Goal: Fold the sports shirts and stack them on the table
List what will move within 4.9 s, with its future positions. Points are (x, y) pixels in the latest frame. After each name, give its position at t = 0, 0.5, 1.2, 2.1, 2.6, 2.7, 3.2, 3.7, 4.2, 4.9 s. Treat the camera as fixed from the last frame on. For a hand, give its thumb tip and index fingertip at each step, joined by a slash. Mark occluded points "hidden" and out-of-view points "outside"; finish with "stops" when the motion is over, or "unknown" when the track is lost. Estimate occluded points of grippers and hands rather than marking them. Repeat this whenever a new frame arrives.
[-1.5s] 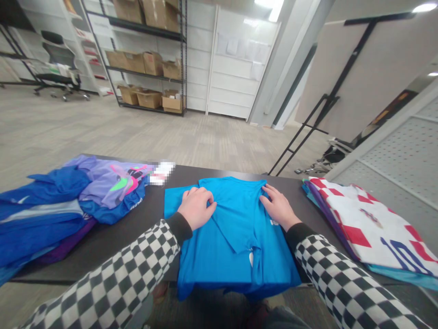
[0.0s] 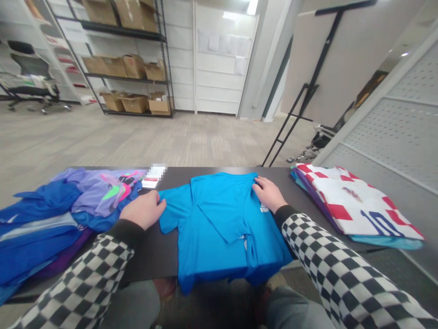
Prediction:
turquoise sports shirt: (227, 228) (227, 232) (239, 231) (241, 229) (244, 229) (244, 229) (244, 227) (243, 227) (238, 222) (245, 223)
left hand: (164, 201)/(157, 207) (201, 174)/(197, 177) (223, 179)/(220, 180) (220, 179)/(218, 181) (219, 178)/(218, 180) (221, 177)/(220, 180) (222, 181)/(224, 177) (235, 192)/(236, 191) (235, 193)/(235, 187) (234, 191)/(235, 186)
right hand: (254, 184)/(253, 179) (254, 183)/(250, 182) (260, 187)/(254, 182) (262, 185)/(255, 181) (259, 185)/(256, 182) (257, 183)/(253, 179) (258, 180)/(254, 175) (263, 181)/(257, 176) (246, 232)/(244, 229) (231, 269)/(232, 267)

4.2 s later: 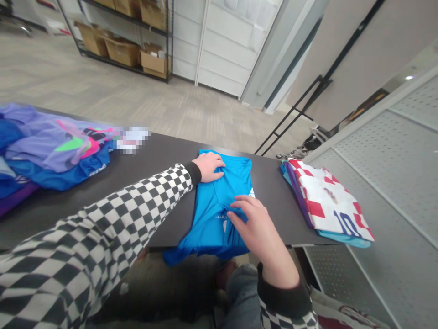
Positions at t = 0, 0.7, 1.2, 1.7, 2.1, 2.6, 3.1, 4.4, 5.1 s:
turquoise sports shirt: (220, 203) (228, 204) (227, 209) (229, 215) (232, 218) (229, 215) (228, 208) (223, 205) (224, 201)
left hand: (223, 174)/(225, 168) (223, 172)/(225, 167) (222, 172)/(224, 167) (237, 206)/(230, 199) (237, 215)/(229, 207) (252, 204)/(240, 201) (239, 182)/(232, 185) (185, 263)/(186, 249) (200, 257)/(197, 254)
right hand: (228, 213)/(225, 210) (205, 246)/(206, 244) (209, 272)/(213, 268) (204, 274)/(195, 276) (200, 276)/(193, 277) (215, 275)/(198, 275) (228, 283)/(213, 293) (216, 259)/(215, 261) (217, 245)/(218, 251)

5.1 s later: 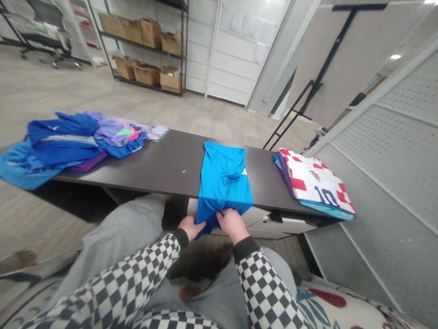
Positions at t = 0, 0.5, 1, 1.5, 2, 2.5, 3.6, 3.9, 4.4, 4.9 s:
turquoise sports shirt: (224, 181) (223, 191) (221, 203) (216, 228) (219, 224) (225, 202) (226, 189) (226, 186) (227, 182) (226, 171)

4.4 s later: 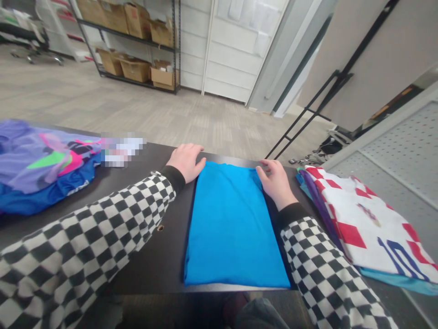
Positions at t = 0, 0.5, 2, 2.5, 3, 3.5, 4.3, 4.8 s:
turquoise sports shirt: (233, 225) (232, 219) hidden (210, 244) (210, 245) (239, 202) (247, 217) (249, 227)
left hand: (206, 159)/(205, 153) (210, 322)/(234, 254) (192, 267)/(181, 264) (204, 171)/(199, 173) (199, 156)/(199, 158) (190, 150)/(194, 148) (271, 306)/(283, 289) (233, 286)/(252, 274)
right hand: (258, 168)/(258, 163) (271, 278)/(261, 248) unknown

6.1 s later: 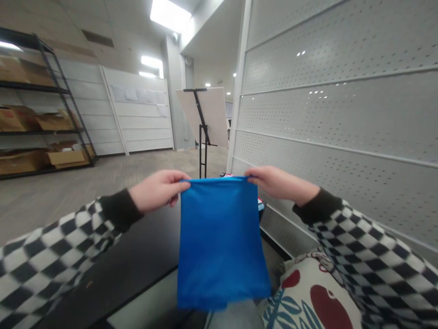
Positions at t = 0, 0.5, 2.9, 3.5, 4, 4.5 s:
turquoise sports shirt: (221, 242) (226, 173) (230, 193) stops
royal blue sports shirt: hidden hidden outside (127, 251) (136, 242) (159, 243)
left hand: (194, 184)/(192, 190) (225, 190)/(226, 191) outside/(1, 194) (125, 269)/(122, 250) (149, 239)/(143, 229) (153, 222)/(153, 221)
right hand: (248, 178)/(242, 181) (254, 176)/(250, 177) outside outside (151, 249)/(148, 255) (171, 228)/(172, 229)

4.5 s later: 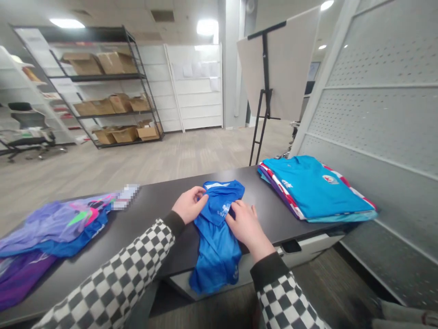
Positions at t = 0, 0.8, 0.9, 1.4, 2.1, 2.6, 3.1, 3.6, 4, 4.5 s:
royal blue sports shirt: (218, 230) (210, 221) (211, 221) (208, 219) (198, 220) (199, 225) (194, 230) (195, 232) (197, 233) (200, 233)
left hand: (209, 201)/(208, 199) (172, 183)/(172, 179) (191, 199)/(193, 190) (171, 190)/(165, 193) (172, 192)/(169, 189) (179, 197)/(175, 201) (183, 216)/(195, 202) (183, 217)/(196, 203) (187, 203)/(191, 197) (191, 208)/(192, 199)
right hand: (226, 212)/(227, 212) (226, 208)/(229, 201) (228, 207)/(230, 202) (240, 196)/(244, 193) (257, 202)/(258, 195) (237, 206)/(236, 207) (230, 216)/(228, 216) (241, 196)/(246, 194) (242, 199)/(239, 193) (228, 211)/(229, 204)

